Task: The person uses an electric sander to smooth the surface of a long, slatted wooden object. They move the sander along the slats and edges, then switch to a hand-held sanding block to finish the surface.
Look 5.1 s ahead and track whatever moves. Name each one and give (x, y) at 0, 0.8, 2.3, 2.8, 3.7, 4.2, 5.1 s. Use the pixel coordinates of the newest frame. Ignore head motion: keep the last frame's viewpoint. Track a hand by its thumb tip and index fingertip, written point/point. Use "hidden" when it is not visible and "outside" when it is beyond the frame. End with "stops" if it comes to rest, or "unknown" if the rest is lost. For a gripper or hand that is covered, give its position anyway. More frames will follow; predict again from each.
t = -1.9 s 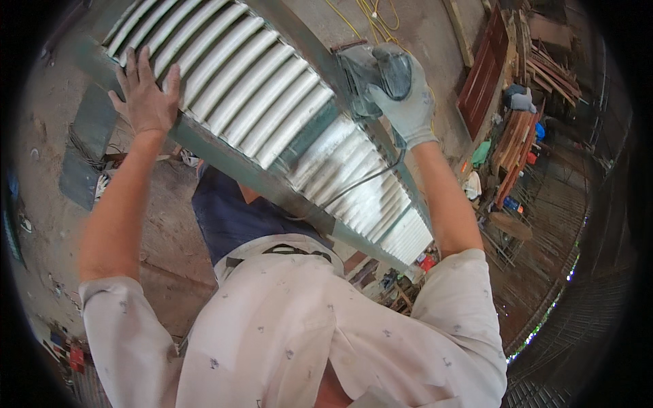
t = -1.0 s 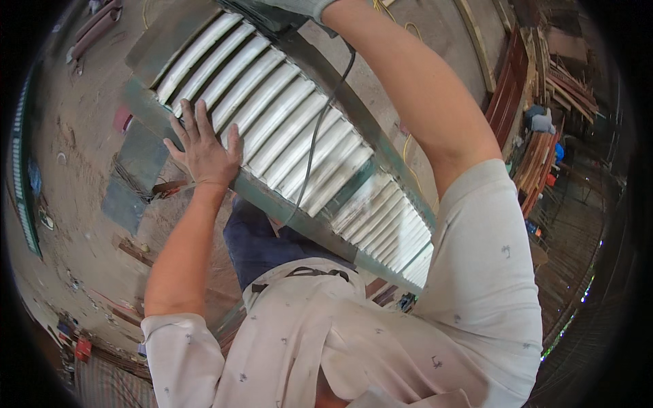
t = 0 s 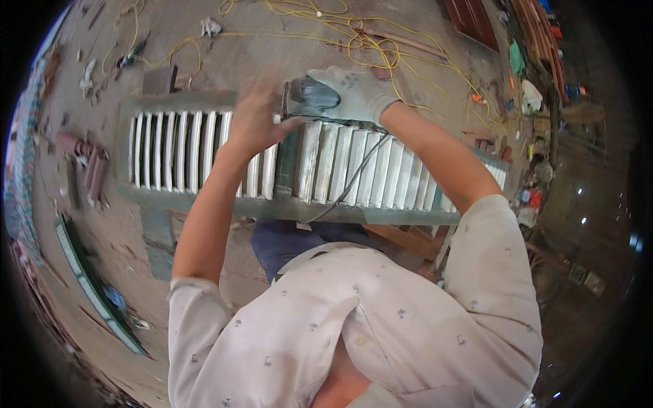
gray-blue electric sander: (314, 98) (425, 128) (436, 131) (431, 125) (423, 125) (453, 138) (358, 102)
left hand: (293, 117)/(282, 66) (416, 135)/(418, 111) (421, 135)/(429, 111) (421, 134)/(426, 106) (410, 132)/(420, 105) (442, 141)/(454, 117) (342, 114)/(352, 89)
right hand: (326, 110)/(315, 76) (453, 201)/(465, 200) (454, 201)/(463, 202) (458, 200)/(466, 200) stops

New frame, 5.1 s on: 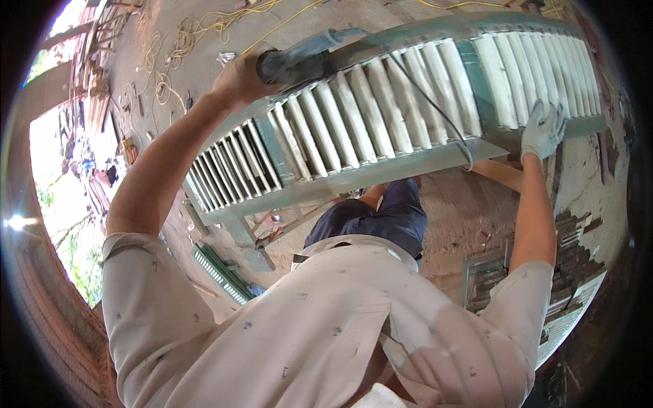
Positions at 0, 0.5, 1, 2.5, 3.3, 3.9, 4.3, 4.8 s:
gray-blue electric sander: (292, 61) (273, 77) (300, 62) (425, 12) outside (518, 8) (546, 11) (536, 7)
left hand: (281, 85)/(278, 55) (261, 99)/(252, 72) (287, 84)/(279, 56) (419, 30)/outside (446, 13)/outside (513, 18)/outside (545, 19)/outside (534, 17)/outside
right hand: (539, 103)/(552, 101) (541, 103)/(556, 104) (539, 103)/(554, 102) (531, 105)/(550, 105) (532, 104)/(549, 106) (530, 109)/(545, 106) (527, 112)/(540, 107) (562, 118)/(575, 117)

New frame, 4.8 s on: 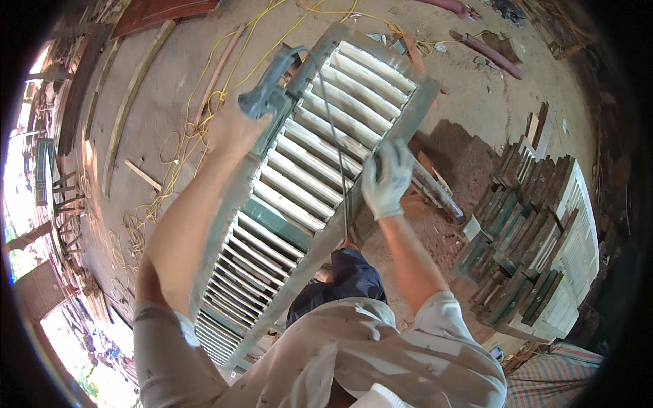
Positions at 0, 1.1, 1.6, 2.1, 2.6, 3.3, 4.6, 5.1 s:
gray-blue electric sander: (265, 100) (277, 81) (286, 75) (321, 27) (314, 38) (237, 151) (264, 105) (281, 75)
left hand: (268, 117)/(238, 92) (281, 102)/(253, 75) (287, 90)/(259, 64) (325, 35)/(303, 15) (316, 43)/(289, 19) (240, 171)/(212, 146) (267, 124)/(239, 102) (283, 93)/(256, 72)
right hand: (370, 160)/(382, 141) (405, 112)/(425, 104) (399, 115)/(422, 106) (397, 117)/(418, 108) (397, 115)/(419, 105) (400, 109)/(425, 100) (394, 115)/(420, 106) (389, 118)/(417, 106)

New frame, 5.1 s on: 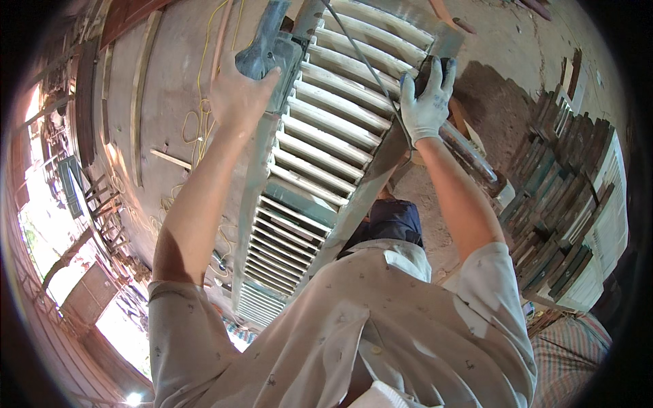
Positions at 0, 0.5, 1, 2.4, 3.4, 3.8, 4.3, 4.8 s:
gray-blue electric sander: (267, 53) (293, 3) (272, 34) outside (228, 211) (231, 258) (227, 279) (225, 252)
left hand: (275, 72)/(239, 56) (302, 2)/outside (271, 26)/(242, 11) (299, 7)/outside (235, 225)/(216, 212) (236, 266)/(217, 258) (232, 285)/(216, 280) (226, 272)/(206, 278)
right hand: (405, 77)/(436, 60) (407, 76)/(438, 59) (407, 70)/(435, 55) (407, 71)/(435, 54) (236, 208)/(228, 183) (234, 252)/(230, 239) (230, 275)/(227, 265) (231, 259)/(221, 244)

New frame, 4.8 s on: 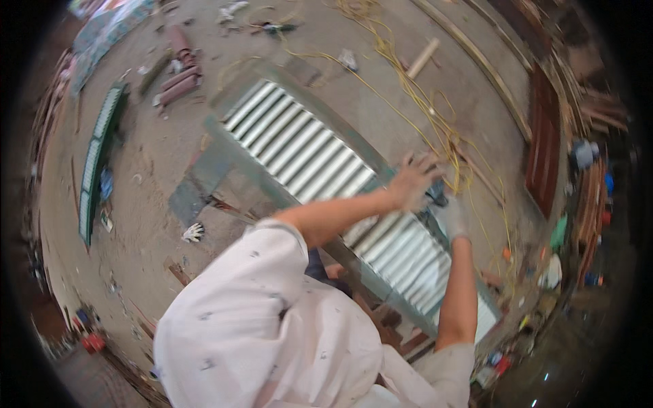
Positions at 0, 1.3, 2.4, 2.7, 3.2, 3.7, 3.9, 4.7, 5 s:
gray-blue electric sander: (434, 194) (385, 190) (348, 236) (364, 214) (372, 208) (353, 228) (373, 207) (390, 192) (387, 201)
left hand: (430, 198)/(442, 170) (384, 221)/(382, 215) (340, 275)/(344, 269) (361, 253)/(359, 247) (368, 250)/(367, 248) (350, 268)/(353, 261) (372, 249)/(374, 248) (395, 229)/(393, 227) (400, 234)/(388, 228)
right hand: (428, 203)/(439, 192) (401, 160)/(407, 159) (363, 215)/(371, 208) (382, 191)/(388, 184) (386, 183)/(392, 178) (366, 207)/(373, 198) (387, 179)/(392, 175) (395, 165)/(401, 161) (395, 164)/(403, 159)

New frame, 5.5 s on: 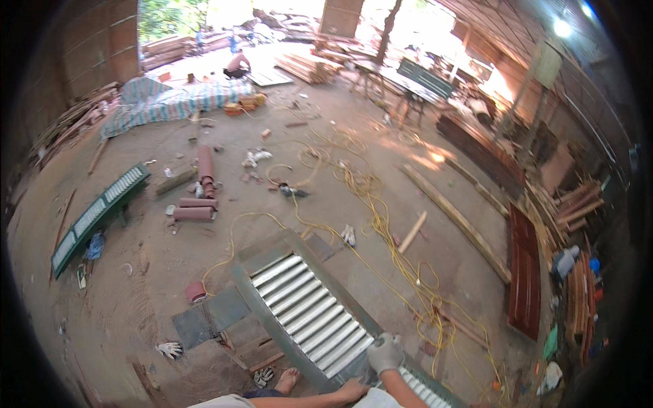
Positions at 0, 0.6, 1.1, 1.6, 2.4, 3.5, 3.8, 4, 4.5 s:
gray-blue electric sander: (365, 369) (354, 375) (373, 355) (359, 372) (370, 373) (363, 377) (343, 390) (352, 382) (337, 391)
left hand: (370, 386)/(371, 388) (357, 392)/(352, 391) (380, 380)/(370, 375) (363, 405)/(363, 398) (371, 400)/(368, 395) (362, 406)/(360, 401) outside outside/(346, 405) outside
right hand: (374, 346)/(380, 340) (363, 352)/(371, 345) (383, 333)/(395, 331) (368, 355)/(378, 349) (379, 353)/(387, 348) (372, 360)/(381, 354) (354, 379)/(363, 372) (365, 365)/(373, 361) (351, 378)/(359, 372)

